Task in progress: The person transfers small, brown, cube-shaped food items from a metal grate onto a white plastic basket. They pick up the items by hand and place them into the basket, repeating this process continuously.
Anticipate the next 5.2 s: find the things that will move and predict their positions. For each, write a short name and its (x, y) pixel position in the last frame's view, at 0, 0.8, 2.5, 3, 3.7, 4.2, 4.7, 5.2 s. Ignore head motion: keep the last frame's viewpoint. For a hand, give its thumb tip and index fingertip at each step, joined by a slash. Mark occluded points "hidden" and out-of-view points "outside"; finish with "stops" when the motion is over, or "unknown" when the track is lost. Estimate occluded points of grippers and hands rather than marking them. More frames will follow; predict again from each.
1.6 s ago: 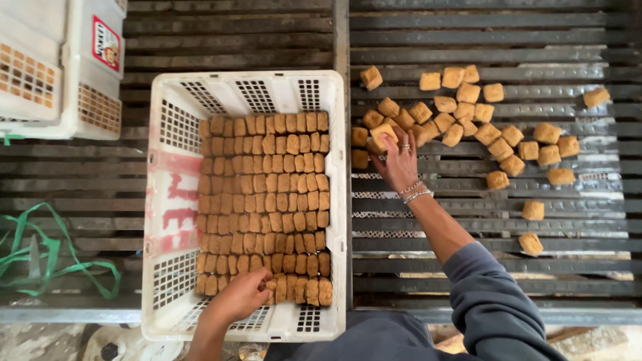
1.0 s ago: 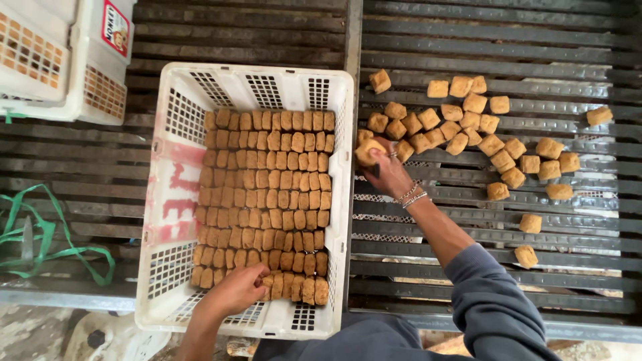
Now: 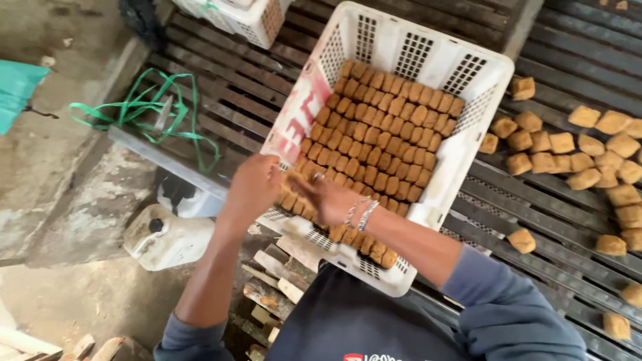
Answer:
bunch of fried tofu cubes: (304, 188) (291, 203) hidden hidden (275, 204) stops
bunch of fried tofu cubes: hidden hidden outside outside (631, 213) (603, 197) (530, 154) (343, 217)
left hand: (276, 169)/(277, 162) (288, 210)/(289, 200) unknown
right hand: (325, 213)/(295, 174) (298, 211)/(296, 205) outside outside (633, 225)/outside (599, 203)/(631, 187) (514, 189)/(564, 145) (365, 241)/(351, 218)

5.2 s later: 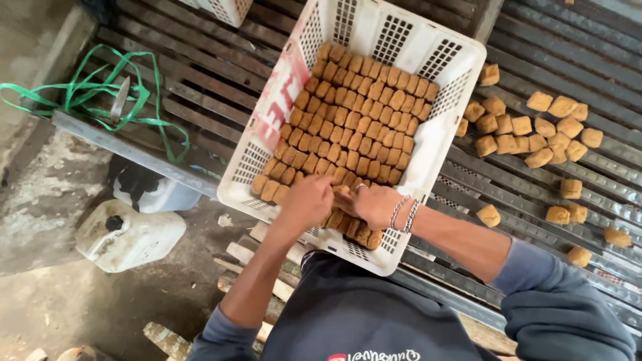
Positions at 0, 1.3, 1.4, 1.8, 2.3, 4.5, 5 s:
bunch of fried tofu cubes: (344, 199) (369, 206) stops
bunch of fried tofu cubes: hidden (587, 212) (584, 213) (593, 211) (600, 184) (613, 117) (313, 153)
left hand: (329, 189)/(333, 179) (313, 196)/(300, 184) (310, 197)/(297, 185) (317, 199)/(306, 183) (322, 199)/(307, 184) (343, 184)/(342, 174) (275, 133)/(276, 127)
right hand: (372, 219)/(356, 198) (589, 226)/(592, 207) (588, 226)/(598, 207) (588, 216)/(608, 210) (591, 191)/(620, 183) (580, 116)/(630, 98) (325, 175)/(310, 135)

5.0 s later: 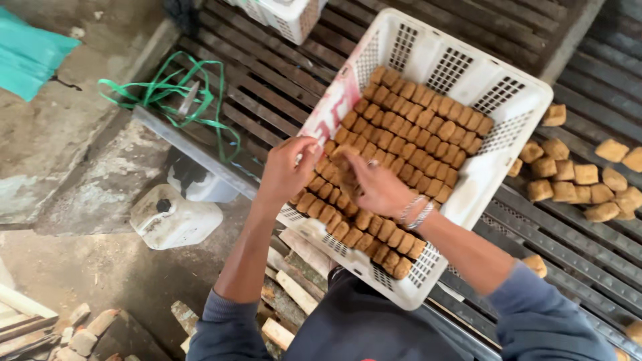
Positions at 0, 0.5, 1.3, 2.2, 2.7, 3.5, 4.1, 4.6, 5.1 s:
bunch of fried tofu cubes: (346, 170) (330, 188) stops
bunch of fried tofu cubes: hidden hidden hidden (625, 271) (630, 274) (609, 259) (641, 192) (638, 160) (607, 154)
left hand: (313, 150)/(315, 144) (334, 167)/(319, 186) (340, 177)/(331, 170) (315, 183)/(311, 183) (310, 177)/(304, 176) (315, 175)/(308, 176) unknown
right hand: (355, 193)/(345, 154) (336, 215)/(339, 194) (468, 175)/(459, 166) (638, 269)/outside outside (628, 274)/outside outside (629, 167)/outside (597, 165)/outside

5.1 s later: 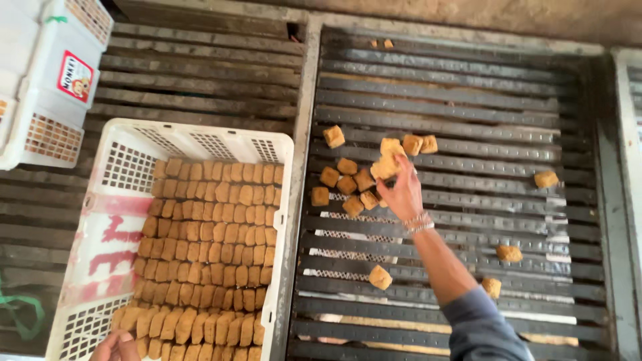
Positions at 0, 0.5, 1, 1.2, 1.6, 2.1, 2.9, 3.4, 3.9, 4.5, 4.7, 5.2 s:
bunch of fried tofu cubes: (388, 160) (382, 159) (399, 155) (277, 201) (201, 300) (197, 299) (219, 312) stops
bunch of fried tofu cubes: hidden hidden hidden hidden hidden hidden (414, 189) (435, 141) (411, 141) (383, 139) (355, 146) (333, 131)
left hand: (127, 322)/(126, 323) (128, 330)/(124, 331) (126, 336)/(123, 330) (115, 344)/(115, 330) (157, 319)/(165, 309) (174, 320)/(178, 309) (195, 296)/(191, 288) (214, 284)/(207, 284) (203, 295)/(195, 293) (188, 309)/(183, 302) (187, 312)/(183, 301) (181, 313)/(179, 302)
right hand: (377, 179)/(397, 154) (367, 176)/(390, 149) (372, 174)/(418, 136) (267, 254)/(268, 199) (228, 319)/(197, 302) (203, 321)/(212, 307) (413, 196)/(416, 179) (431, 145)/(442, 131) (409, 154)/(413, 136) (374, 156)/(386, 134) (344, 166)/(358, 141) (323, 151)/(335, 127)

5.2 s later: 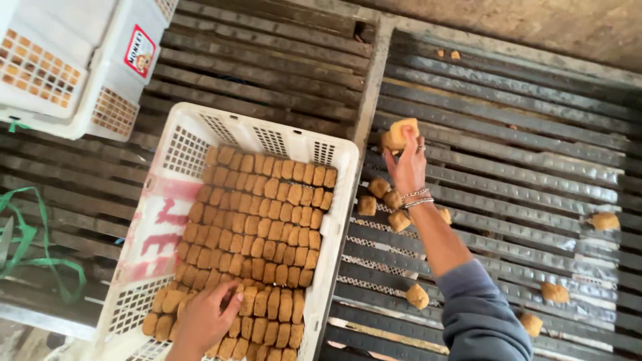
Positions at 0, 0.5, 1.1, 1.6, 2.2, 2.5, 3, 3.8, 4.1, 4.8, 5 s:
bunch of fried tofu cubes: (402, 133) (422, 125) (176, 248) (196, 255) (203, 257) (209, 274) (185, 275) stops
bunch of fried tofu cubes: hidden hidden hidden hidden hidden hidden hidden (464, 217) (439, 212) (399, 197) (394, 190)
left hand: (240, 294)/(235, 283) (231, 298)/(233, 291) (243, 339)/(220, 310) (139, 277)/(146, 290) (159, 271)/(167, 277) (178, 279)/(179, 280) (189, 292)/(193, 276) (201, 327)/(199, 323) (201, 330)/(198, 326) (204, 336)/(201, 330) (202, 335)/(199, 331)
right hand: (387, 152)/(408, 130) (398, 137)/(442, 113) (174, 299)/(133, 260) (206, 292)/(193, 271) (177, 290)/(194, 276) (185, 309)/(203, 295) (314, 245)/(312, 235) (452, 222)/(468, 212) (429, 221)/(443, 211) (387, 207)/(406, 196) (384, 201)/(400, 187)

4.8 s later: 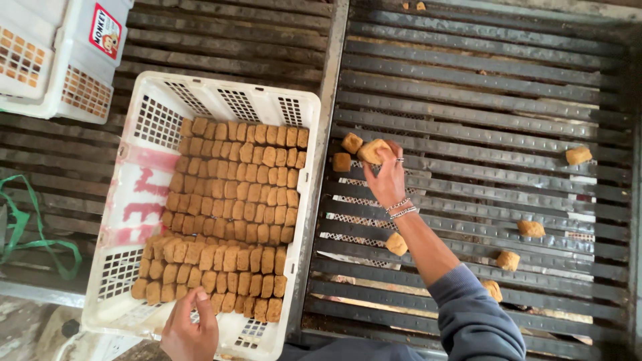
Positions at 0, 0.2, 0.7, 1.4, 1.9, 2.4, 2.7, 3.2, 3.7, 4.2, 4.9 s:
bunch of fried tofu cubes: (374, 152) (370, 148) (356, 133) (339, 150) (355, 142) (224, 221) (232, 233) (232, 238) (231, 240) hidden hidden
left hand: (201, 292)/(198, 288) (200, 292)/(197, 289) (198, 292)/(198, 290) (199, 295)/(198, 292) (198, 299)/(198, 296) (173, 289)/(178, 276) (203, 233)/(206, 231) (219, 240)/(218, 231) (216, 236)/(215, 230) (268, 235)/(267, 230) (400, 249)/(399, 234)
right hand: (365, 165)/(379, 150) (363, 161)/(374, 143) (352, 152)/(356, 128) (343, 173)/(341, 149) (347, 167)/(370, 125) (250, 241)/(231, 213) (267, 242)/(239, 227) (245, 246)/(247, 229) (235, 245)/(235, 229) (310, 301)/(308, 293) (511, 295)/(511, 290)

